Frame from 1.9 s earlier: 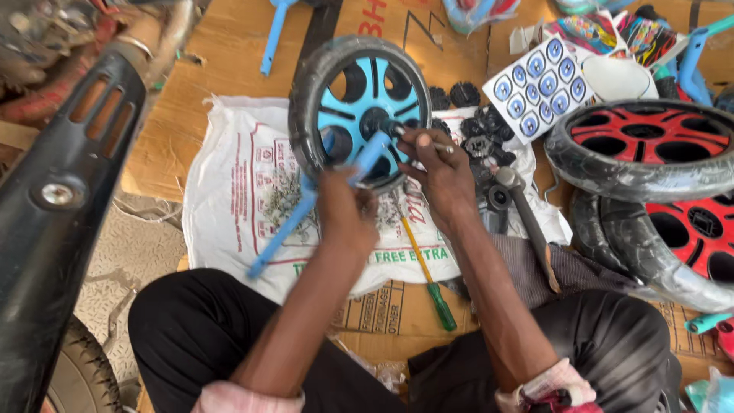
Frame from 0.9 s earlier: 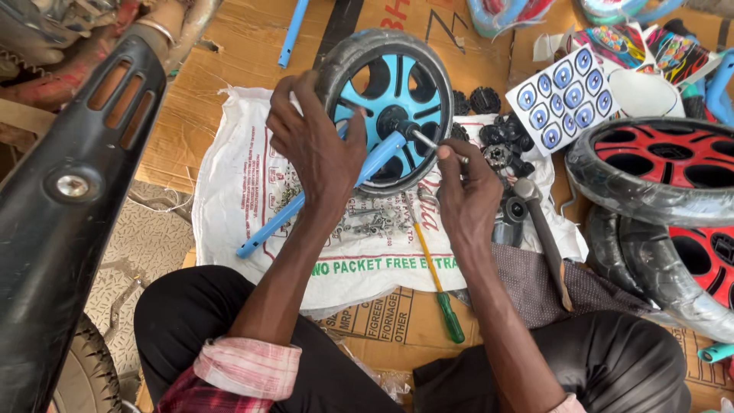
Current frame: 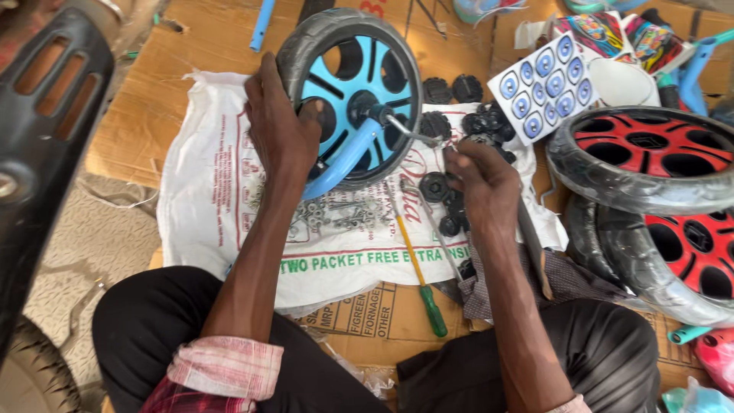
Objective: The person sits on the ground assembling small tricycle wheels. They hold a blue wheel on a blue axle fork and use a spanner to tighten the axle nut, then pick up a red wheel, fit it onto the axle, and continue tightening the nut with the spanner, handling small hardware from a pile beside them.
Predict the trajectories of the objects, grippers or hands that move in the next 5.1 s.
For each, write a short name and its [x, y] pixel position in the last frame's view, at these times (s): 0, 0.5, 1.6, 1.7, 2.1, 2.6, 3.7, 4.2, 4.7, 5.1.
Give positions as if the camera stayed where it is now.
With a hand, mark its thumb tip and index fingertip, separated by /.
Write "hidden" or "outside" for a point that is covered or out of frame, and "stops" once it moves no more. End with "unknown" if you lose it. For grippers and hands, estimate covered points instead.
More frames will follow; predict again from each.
black plastic pedal: hidden [433, 128] [469, 151] [444, 150] [433, 135] [432, 138] [450, 126] stops
left hand: [320, 105]/[274, 52] [401, 142]/[404, 128] [407, 123]/[404, 119] [409, 122]/[404, 117] [437, 168]/[416, 100] [438, 143]/[433, 109] [453, 135]/[449, 110] [461, 126]/[451, 108] [458, 132]/[451, 111] [461, 138]/[451, 111]
right hand: [459, 160]/[457, 146] [421, 146]/[449, 105] [444, 174]/[474, 120] [420, 170]/[454, 111] [412, 185]/[424, 180] [359, 207]/[358, 206] [458, 153]/[465, 150] stops

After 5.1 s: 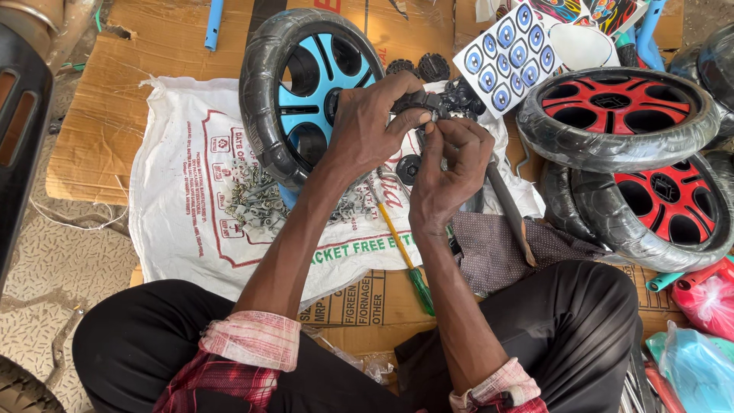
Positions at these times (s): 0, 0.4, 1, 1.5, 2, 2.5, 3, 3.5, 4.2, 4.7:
blue-spoked wheel with blue fork: [313, 99] [314, 99] [316, 99] [317, 107] [324, 113] [367, 70] outside outside outside outside
black plastic pedal: [420, 104] [419, 102] [419, 105] [420, 110] [419, 110] [489, 23] outside outside outside outside
left hand: [432, 118]/[418, 93] [429, 113]/[421, 90] [427, 111]/[422, 90] [360, 59]/[362, 47] [312, 108]/[270, 104] [322, 47]/[305, 58] [322, 147]/[285, 124] [340, 151]/[316, 134] [319, 129]/[303, 115] [308, 118]/[302, 107]
right hand: [431, 128]/[438, 127] [430, 120]/[444, 122] [436, 114]/[448, 129] [386, 216]/[385, 213] [289, 277]/[309, 260] [357, 225]/[358, 216] outside outside [405, 200]/[400, 195] [457, 238]/[452, 233]

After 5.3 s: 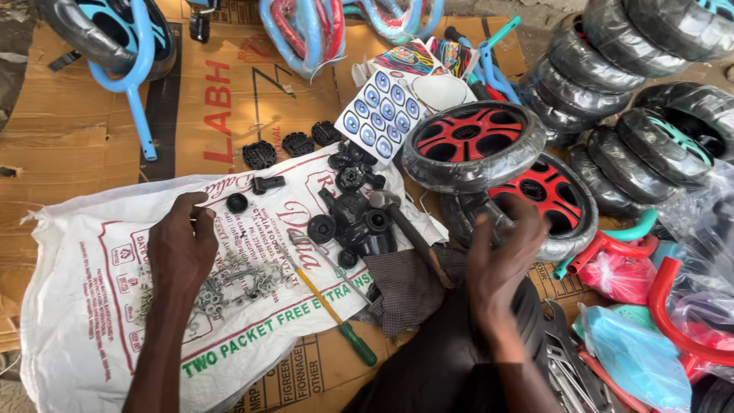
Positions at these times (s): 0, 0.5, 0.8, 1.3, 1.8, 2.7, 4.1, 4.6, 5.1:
red-spoked wheel with black tyre: [473, 142] [483, 126] [319, 168] [262, 194] [281, 213] [265, 217] stops
bent metal crank axle rod: hidden hidden hidden hidden [469, 141] [253, 228] stops
left hand: [209, 211]/[204, 197] [209, 215]/[224, 209] [206, 211]/[241, 201] [206, 233]/[206, 207] [222, 232]/[232, 217] [206, 195]/[224, 190] [228, 194]/[237, 197] [238, 196]/[249, 198] [236, 200]/[244, 198]
right hand: [482, 219]/[510, 204] [493, 139]/[547, 116] [402, 196]/[420, 163] [418, 187]/[431, 171] [473, 122]/[474, 107] [301, 249]/[285, 237] [292, 262]/[288, 235] [301, 266]/[290, 243] [292, 267]/[282, 238]

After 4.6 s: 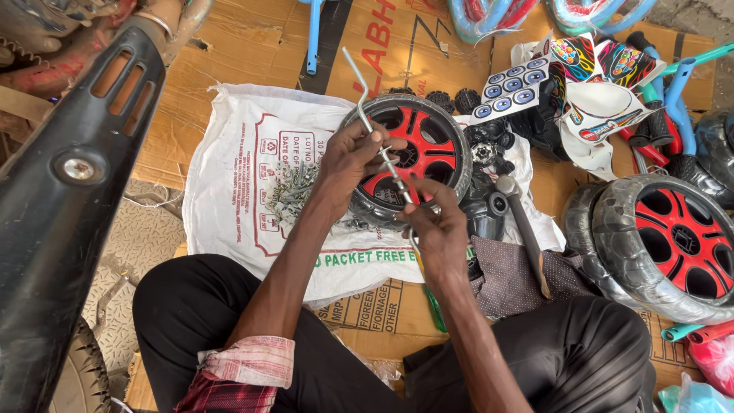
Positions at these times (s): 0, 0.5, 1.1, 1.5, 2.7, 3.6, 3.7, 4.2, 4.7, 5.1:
left hand: [381, 131]/[387, 137] [377, 134]/[382, 135] [380, 135]/[384, 137] [381, 134]/[385, 136] [391, 143]/[394, 144] [382, 132]/[387, 133] [376, 128]/[381, 131] [364, 121]/[371, 125] [376, 128]/[382, 131] [371, 125]/[377, 127]
right hand: [408, 217]/[407, 192] [400, 215]/[401, 185] [406, 218]/[406, 197] [406, 220]/[406, 198] [393, 198]/[406, 203] [405, 189]/[394, 202] [400, 195]/[396, 202] [386, 225]/[386, 203] [406, 193]/[385, 210] [408, 211]/[386, 224]

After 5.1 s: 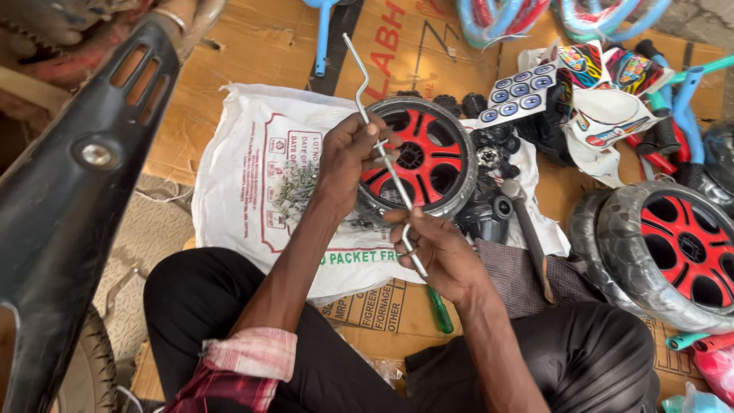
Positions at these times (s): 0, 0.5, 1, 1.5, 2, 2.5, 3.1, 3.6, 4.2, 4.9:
bent metal crank axle rod: [385, 158] [379, 155] [381, 159] [370, 160] [371, 163] [345, 171] [341, 165] [331, 159] stops
left hand: [377, 125]/[384, 128] [366, 118]/[373, 119] [373, 120]/[378, 125] [363, 125]/[364, 135] [360, 123]/[366, 134] [337, 122]/[344, 133] [328, 110]/[336, 127] [312, 102]/[321, 122] [305, 101]/[315, 122] [299, 100]/[313, 119]
right hand: [412, 212]/[390, 224] [411, 210]/[398, 218] [395, 209]/[405, 222] [399, 218]/[408, 218] [411, 208]/[405, 217] [367, 235]/[371, 225] [379, 224]/[381, 227] [387, 226]/[372, 236] [391, 224]/[371, 234] [391, 226]/[383, 229]

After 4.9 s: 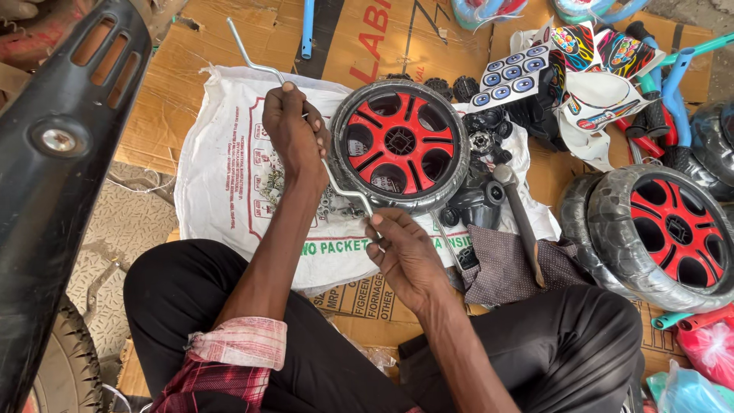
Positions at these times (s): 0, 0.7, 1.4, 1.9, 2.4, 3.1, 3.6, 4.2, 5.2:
bent metal crank axle rod: [315, 141] [305, 138] [338, 140] [437, 141] [439, 146] [379, 136] [391, 150] [386, 159] [305, 115]
left hand: [285, 83]/[300, 103] [278, 87]/[290, 100] [315, 87]/[331, 101] [432, 87]/[453, 99] [468, 150]/[472, 148] [382, 95]/[399, 113] [400, 115]/[413, 136] [391, 115]/[406, 137] [286, 70]/[308, 78]
right hand: [383, 214]/[374, 216] [379, 223]/[383, 228] [424, 214]/[397, 225] [399, 197]/[398, 209] [370, 208]/[369, 220] [437, 167]/[387, 177] [383, 175]/[390, 175] [401, 166]/[382, 172] [366, 264]/[370, 267]

